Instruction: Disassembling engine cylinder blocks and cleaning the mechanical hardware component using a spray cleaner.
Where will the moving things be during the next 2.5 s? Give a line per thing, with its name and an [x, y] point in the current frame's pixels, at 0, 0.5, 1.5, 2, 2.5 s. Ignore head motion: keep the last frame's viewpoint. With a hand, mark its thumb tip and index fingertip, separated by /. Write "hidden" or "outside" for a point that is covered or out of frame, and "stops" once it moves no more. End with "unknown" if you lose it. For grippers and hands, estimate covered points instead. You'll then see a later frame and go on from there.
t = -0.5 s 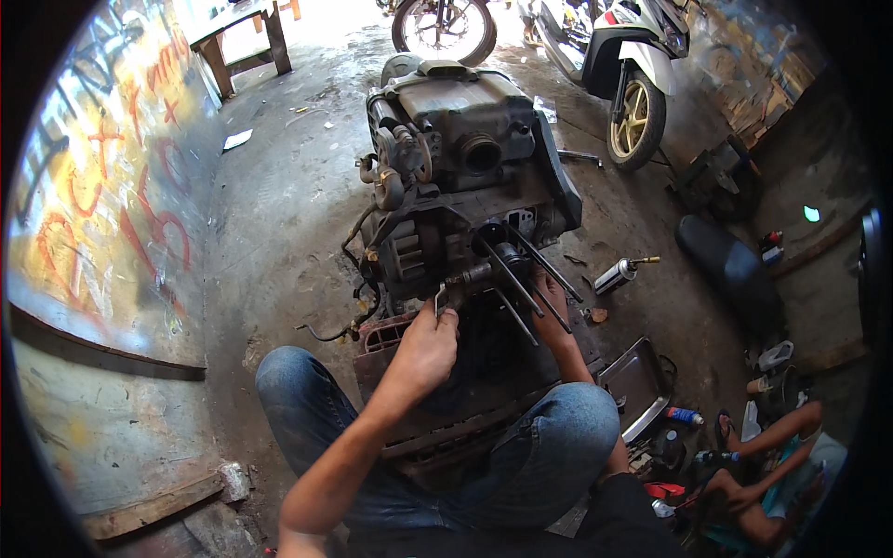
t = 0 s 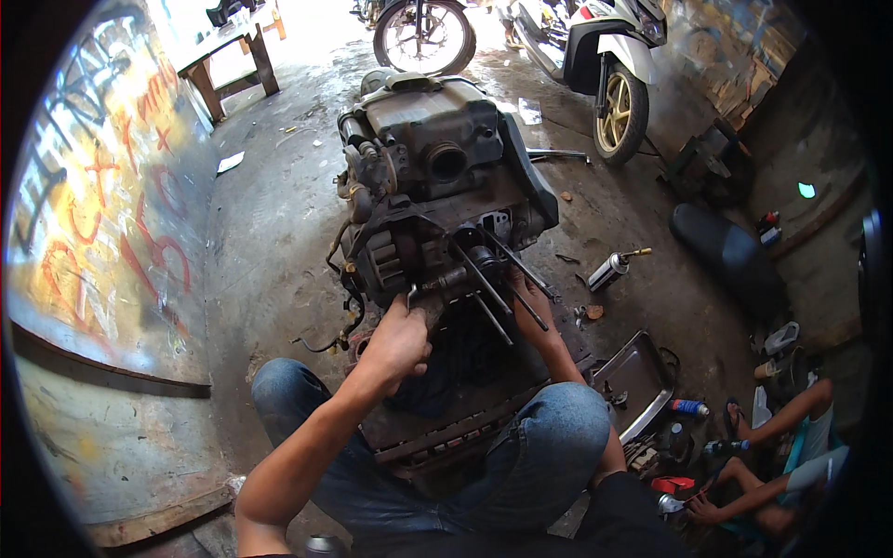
small silver wrench: [410, 299] [418, 297] [438, 287] [433, 291] [428, 294]
left hand: [424, 313]/[427, 306] [430, 313]/[429, 294] [451, 300]/[445, 318] [432, 297]/[412, 295] [441, 301]/[431, 298]

